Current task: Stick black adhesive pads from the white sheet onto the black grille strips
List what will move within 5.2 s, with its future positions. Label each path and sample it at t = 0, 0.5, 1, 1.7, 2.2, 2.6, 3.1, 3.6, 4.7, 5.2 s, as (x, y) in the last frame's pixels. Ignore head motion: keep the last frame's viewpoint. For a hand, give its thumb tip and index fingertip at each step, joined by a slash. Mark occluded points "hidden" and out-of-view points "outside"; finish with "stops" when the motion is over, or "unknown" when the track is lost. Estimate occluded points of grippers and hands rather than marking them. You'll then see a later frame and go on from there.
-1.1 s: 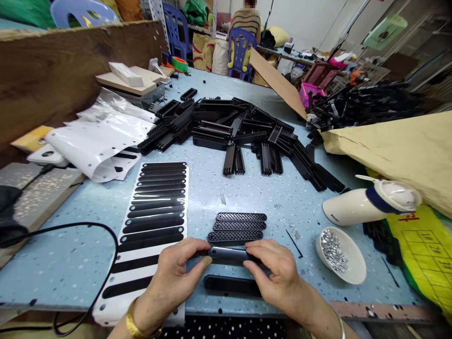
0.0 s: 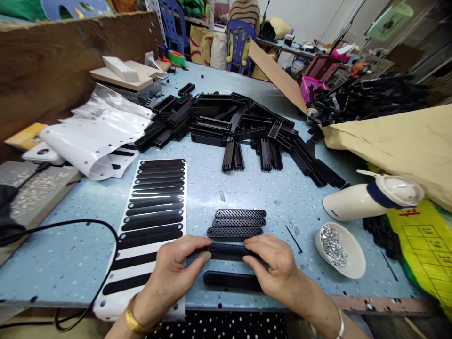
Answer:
black adhesive pad: (228, 250) (228, 250) (227, 250) (229, 248) (229, 248) (228, 248) (232, 248) (240, 247) (249, 250) (242, 251)
black grille strip: (228, 256) (228, 256) (227, 256) (229, 255) (229, 254) (228, 253) (232, 253) (240, 251) (249, 254) (242, 256)
left hand: (207, 250)/(214, 245) (206, 249)/(211, 243) (206, 250)/(212, 246) (210, 253)/(216, 249) (210, 251)/(216, 248) (210, 252)/(216, 247) (209, 252)/(216, 248) (216, 271)/(223, 251) (248, 254)/(260, 250) (232, 253)/(242, 262)
right hand: (249, 254)/(242, 252) (248, 254)/(242, 252) (248, 254)/(242, 250) (245, 255)/(241, 246) (250, 254)/(243, 245) (251, 255)/(243, 246) (256, 258)/(253, 243) (275, 257)/(268, 247) (266, 249)/(267, 255) (264, 252)/(269, 259)

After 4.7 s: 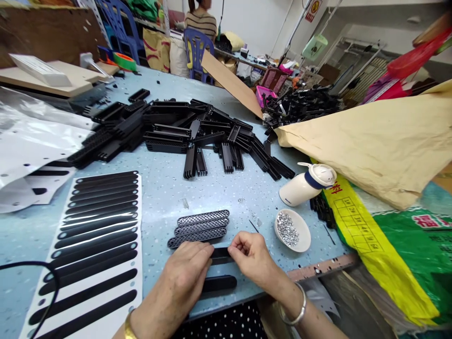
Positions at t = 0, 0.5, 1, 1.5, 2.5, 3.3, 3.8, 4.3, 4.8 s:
white sheet of black adhesive pads: (96, 249) (96, 249) (96, 249) (96, 249) (96, 249) (96, 249) (89, 287) (85, 318) outside
black adhesive pad: (215, 254) (208, 257) (208, 257) (209, 257) (215, 257) (197, 264) stops
black grille strip: (215, 259) (208, 262) (208, 262) (209, 262) (216, 261) (197, 268) stops
black adhesive pad: (88, 317) (88, 317) (88, 317) (88, 317) (88, 317) (88, 317) (88, 317) outside hidden
left hand: (210, 258)/(222, 251) (194, 262)/(205, 268) (194, 264)/(206, 269) (194, 263)/(204, 267) (201, 282)/(224, 263) (127, 311)/(130, 284) outside outside outside
right hand: (230, 249)/(231, 255) (228, 253)/(233, 258) (230, 252)/(235, 260) (230, 252)/(234, 261) (227, 248)/(224, 260) (223, 254)/(219, 264) outside outside outside

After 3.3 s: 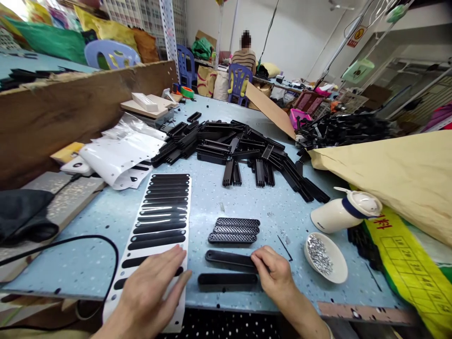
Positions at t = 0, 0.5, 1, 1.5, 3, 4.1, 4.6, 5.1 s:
white sheet of black adhesive pads: (157, 240) (158, 250) (158, 269) (146, 281) (175, 236) stops
black adhesive pad: (121, 283) (121, 283) (159, 323) outside (226, 300) (246, 244) (251, 243) (232, 248)
black grille strip: (232, 238) (232, 238) (232, 238) (232, 238) (232, 238) (227, 239) (231, 242) (231, 249)
left hand: (184, 274)/(190, 253) (111, 311)/outside outside outside/(127, 328) (222, 283)/(213, 304) (210, 237)/(213, 229) (214, 237)/(221, 233) (211, 242)/(217, 238)
right hand: (255, 255)/(250, 264) (199, 321)/(186, 329) (151, 308)/(138, 300) (128, 332)/(120, 314) (247, 307)/(241, 290) (255, 245)/(252, 244) (260, 242)/(254, 238) (246, 244)/(239, 239)

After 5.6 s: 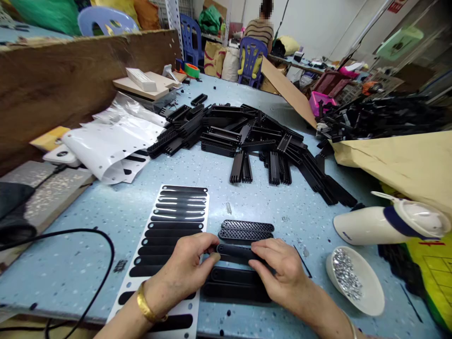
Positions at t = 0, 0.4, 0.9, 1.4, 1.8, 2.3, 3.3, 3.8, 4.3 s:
left hand: (216, 253)/(222, 252) (216, 252)/(222, 252) (217, 252)/(221, 251) (217, 248)/(224, 243) (216, 248)/(222, 245) (214, 250)/(222, 247) (216, 250)/(223, 245) (216, 250)/(222, 246) (221, 251)/(228, 256)

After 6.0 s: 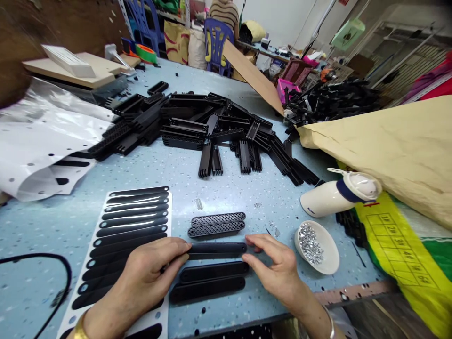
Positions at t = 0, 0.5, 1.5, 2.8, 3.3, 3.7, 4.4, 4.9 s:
black adhesive pad: (215, 248) (214, 245) (194, 244) (192, 245) (192, 244) (193, 242) (193, 244) (238, 249)
black grille strip: (215, 254) (214, 253) (194, 248) (191, 247) (192, 247) (192, 245) (192, 247) (238, 253)
thin black pick tool: (269, 233) (269, 233) (272, 257) (255, 248) (254, 249) (250, 245) (266, 234) hidden
left hand: (186, 255)/(194, 251) (188, 254)/(193, 246) (233, 251)/(247, 253) (233, 253)/(243, 260) (236, 253)/(245, 257) (234, 253)/(244, 259) (235, 252)/(244, 256) (230, 255)/(240, 262)
right hand: (246, 253)/(243, 240) (242, 254)/(237, 241) (281, 260)/(271, 267) (264, 249)/(257, 258) (263, 249)/(258, 261) (253, 246)/(252, 252) (271, 239)/(261, 239) (245, 249)/(245, 259)

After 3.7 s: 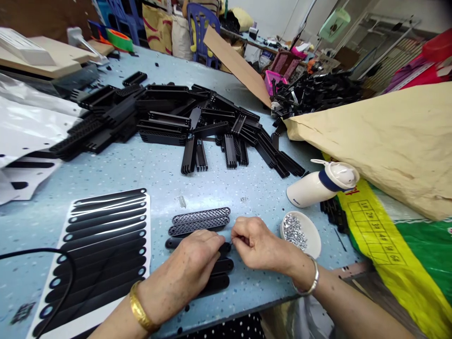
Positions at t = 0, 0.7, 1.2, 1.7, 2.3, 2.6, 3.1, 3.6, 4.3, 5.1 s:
white sheet of black adhesive pads: (97, 261) (97, 261) (97, 261) (97, 261) (97, 261) (97, 261) (97, 261) (97, 261) (97, 261) (85, 333)
black adhesive pad: (174, 243) (175, 244) (222, 246) (200, 247) (202, 246) (204, 246) (202, 246) (203, 245) (190, 262) (178, 295)
black grille strip: (174, 246) (174, 247) (222, 250) (200, 252) (202, 253) (204, 252) (203, 252) (203, 249) (190, 267) (179, 301)
thin black pick tool: (232, 242) (249, 229) hidden hidden hidden hidden hidden hidden hidden (230, 294)
left hand: (217, 250)/(228, 256) (218, 249)/(228, 253) (213, 253)/(223, 259) (173, 250)/(179, 254) (178, 253)/(181, 261) (179, 254)/(184, 258) (180, 255)/(185, 257) (179, 256)/(184, 259) (155, 265)/(164, 258) outside
right hand: (238, 242)/(236, 248) (255, 234)/(246, 234) (229, 246)/(229, 255) (228, 244)/(230, 252) (233, 241)/(239, 253) (233, 240)/(240, 253) (234, 240)/(240, 254) (238, 234)/(236, 243) (243, 242)/(231, 240) outside

